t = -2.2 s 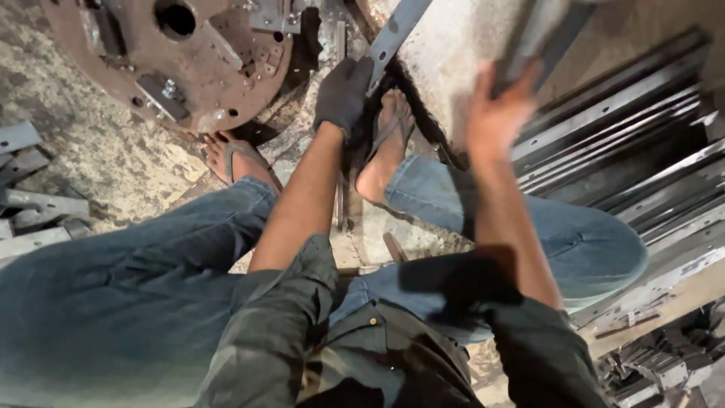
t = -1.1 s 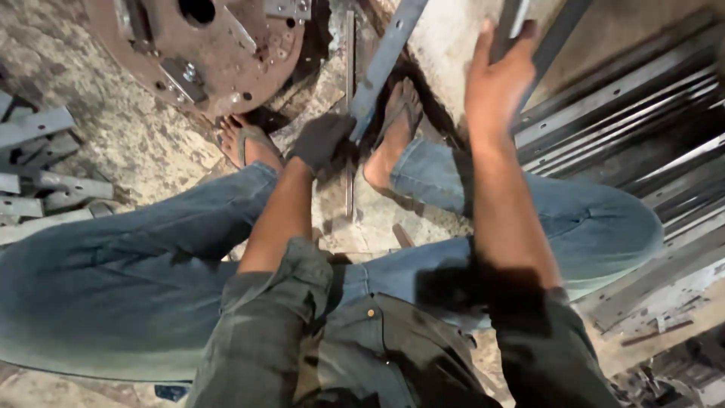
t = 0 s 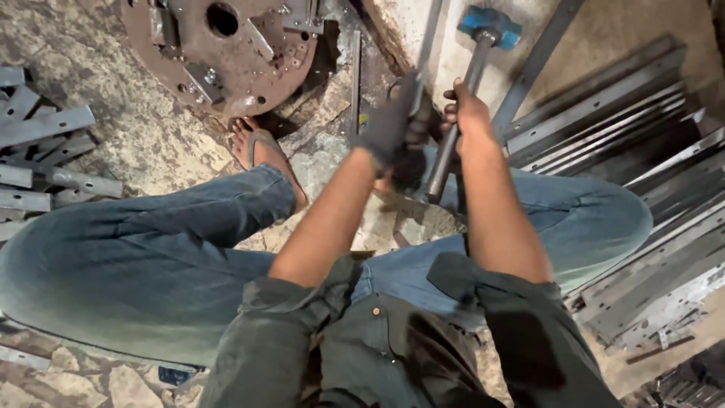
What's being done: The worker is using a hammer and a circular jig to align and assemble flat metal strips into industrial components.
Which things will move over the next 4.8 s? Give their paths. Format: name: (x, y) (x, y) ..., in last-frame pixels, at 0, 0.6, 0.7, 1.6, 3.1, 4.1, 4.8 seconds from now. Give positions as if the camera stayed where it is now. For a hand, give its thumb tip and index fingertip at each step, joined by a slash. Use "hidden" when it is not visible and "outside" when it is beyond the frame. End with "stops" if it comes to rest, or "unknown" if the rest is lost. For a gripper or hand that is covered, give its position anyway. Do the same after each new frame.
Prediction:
blue-headed hammer with steel handle: (470, 82) (471, 75) (471, 67) (466, 45) (462, 57) (462, 58) (483, 30)
flat grey metal strip with holes: (431, 34) (455, 19) (448, 18) (390, 40) outside outside (399, 39)
left hand: (413, 78)/(425, 110) (444, 43)/(460, 90) (439, 43)/(454, 89) (370, 110)/(375, 127) (421, 23)/(468, 36) (442, 21)/(457, 54) (381, 89)/(369, 107)
right hand: (459, 77)/(448, 95) (457, 94)/(458, 90) (458, 94)/(457, 89) (448, 67)/(449, 84) (455, 76)/(438, 80) (446, 61)/(425, 67) (456, 48)/(473, 54)

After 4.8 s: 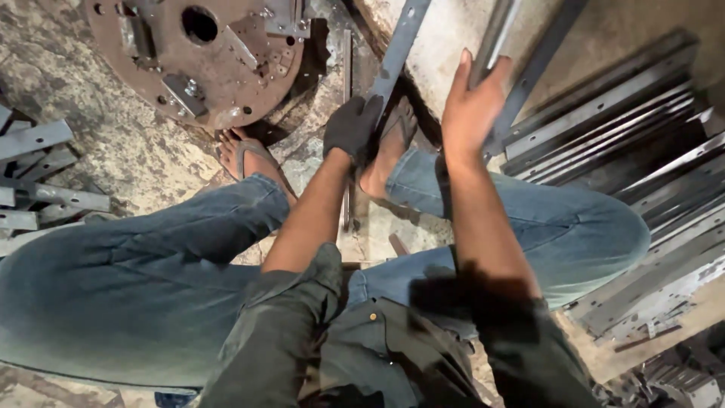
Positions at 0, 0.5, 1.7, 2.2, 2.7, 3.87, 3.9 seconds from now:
blue-headed hammer with steel handle: (494, 40) (449, 42) (476, 54) (473, 60) (472, 67) (460, 93) (460, 93)
flat grey metal strip with holes: (400, 43) (400, 45) outside (458, 7) (455, 15) (444, 47) (439, 46)
left hand: (380, 98)/(367, 115) (380, 101)/(369, 116) (462, 35)/(483, 77) (446, 32)/(467, 78) (442, 40)/(463, 83) (434, 107)/(429, 82) (429, 96)/(430, 92)
right hand: (463, 57)/(481, 64) (441, 73)/(459, 71) (459, 85)/(459, 78) (450, 89)/(441, 83) (453, 85)/(460, 74) (498, 33)/(517, 4) (495, 35)/(511, 8)

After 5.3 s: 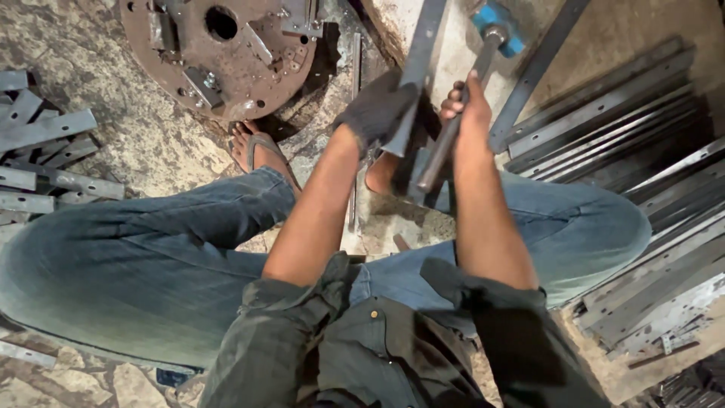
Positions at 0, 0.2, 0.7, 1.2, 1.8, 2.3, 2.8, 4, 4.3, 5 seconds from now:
blue-headed hammer with steel handle: (473, 82) (477, 63) (486, 26) (522, 25) (473, 25) (481, 55) (457, 69) (483, 68) outside (463, 28)
flat grey metal strip with holes: (424, 43) (408, 43) (405, 53) (399, 55) (410, 51) (404, 36) (412, 17) (425, 36) (421, 25) (413, 37)
left hand: (415, 90)/(410, 103) (379, 100)/(390, 107) (369, 105)/(363, 116) (367, 113)/(365, 123) (371, 110)/(369, 121) (366, 97)/(364, 118) (391, 66)/(399, 91) (411, 91)/(410, 108) (387, 97)/(382, 116) (376, 110)/(372, 130)
right hand: (476, 72)/(462, 87) (462, 71)/(458, 85) (472, 41)/(500, 35) (500, 26)/(543, 19) (464, 47)/(478, 48) (465, 54)/(457, 70) (438, 76)/(439, 86) (471, 65)/(465, 80) (485, 36)/(488, 54) (448, 56)/(462, 64)

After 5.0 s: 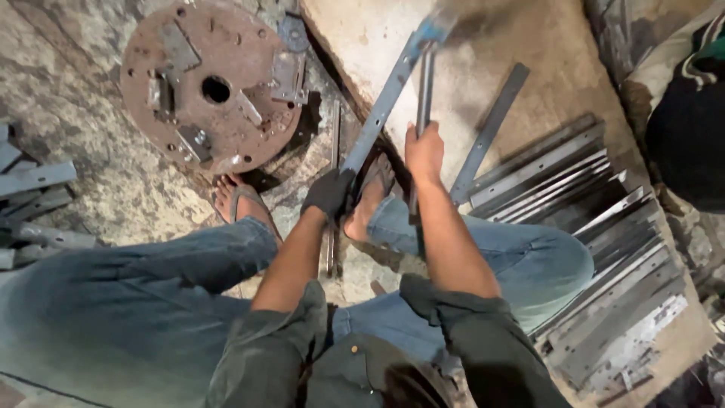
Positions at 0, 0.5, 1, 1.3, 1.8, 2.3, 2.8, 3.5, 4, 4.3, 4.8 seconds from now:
blue-headed hammer with steel handle: (424, 104) (458, 115) (444, 117) (456, 112) (451, 115) stops
flat grey metal strip with holes: (382, 108) (378, 103) (412, 79) (425, 73) (421, 66) (424, 80) (421, 72) (419, 78) (416, 93) (403, 104) (380, 111)
left hand: (351, 169)/(348, 186) (350, 169)/(347, 166) (401, 110)/(431, 129) (418, 103)/(450, 123) (415, 108)/(433, 131) (410, 123)/(445, 164) (409, 121)/(432, 159) (417, 119)/(440, 170) (407, 164)/(420, 185) (389, 181)/(391, 203) (339, 189)/(333, 184)
right hand: (413, 123)/(425, 129) (442, 125)/(443, 133) (432, 135)/(439, 126) (445, 119)/(437, 127) (435, 112)/(422, 114) (435, 106)/(411, 97) (430, 111)/(420, 77) (426, 113)/(420, 79) (432, 99)/(398, 95) (412, 110)/(395, 113) (375, 138)/(376, 126)

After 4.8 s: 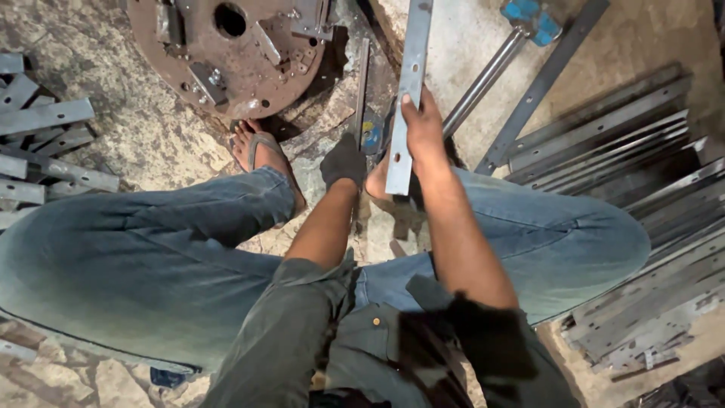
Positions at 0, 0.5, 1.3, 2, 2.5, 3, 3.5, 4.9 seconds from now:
flat grey metal strip with holes: (413, 66) (424, 59) (450, 88) (442, 88) (446, 83) (448, 81) (447, 86) (481, 82)
thin steel straightedge bar: (359, 127) (370, 109) (401, 110) (410, 110) (415, 106) (418, 107) (417, 108) (406, 142)
left hand: (359, 150)/(353, 144) (374, 113)/(365, 105) (399, 73)/(409, 42) (411, 72)/(420, 42) (417, 70)/(422, 41) (419, 75)/(423, 43) (420, 75)/(422, 41) (409, 71)/(412, 56)
right hand: (404, 98)/(407, 84) (413, 97)/(415, 87) (434, 130)/(436, 109) (429, 132)/(434, 102) (432, 127)/(438, 97) (434, 127)/(440, 96) (433, 130)/(439, 98) (481, 136)/(442, 123)

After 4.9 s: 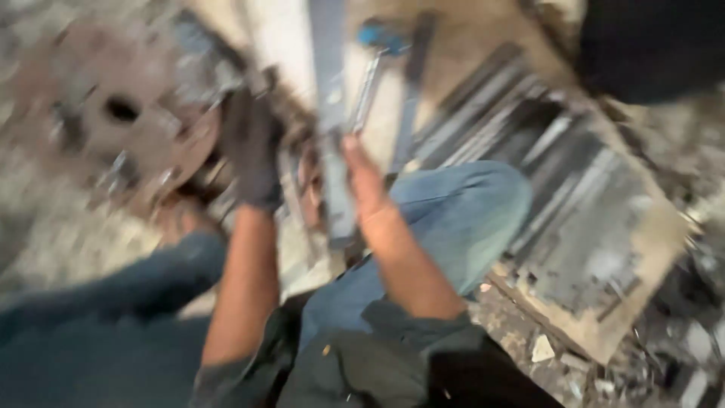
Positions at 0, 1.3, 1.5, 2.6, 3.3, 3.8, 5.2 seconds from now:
flat grey metal strip with holes: (331, 96) (308, 109) (305, 109) (299, 115) (300, 116) (305, 115) (310, 122)
thin steel straightedge bar: (283, 159) (282, 125) (281, 127) (289, 140) (288, 140) (293, 141) (294, 142)
left hand: (264, 103)/(266, 92) (274, 113)/(268, 91) (272, 110)/(266, 82) (275, 116)/(270, 90) (276, 116)/(270, 90) (278, 114)/(271, 90) (284, 117)/(277, 92)
right hand: (349, 137)/(318, 138) (310, 144)/(318, 114) (308, 142)/(318, 110) (302, 149)/(310, 112) (305, 150)/(312, 112) (310, 148)/(317, 112) (306, 147)/(322, 102)

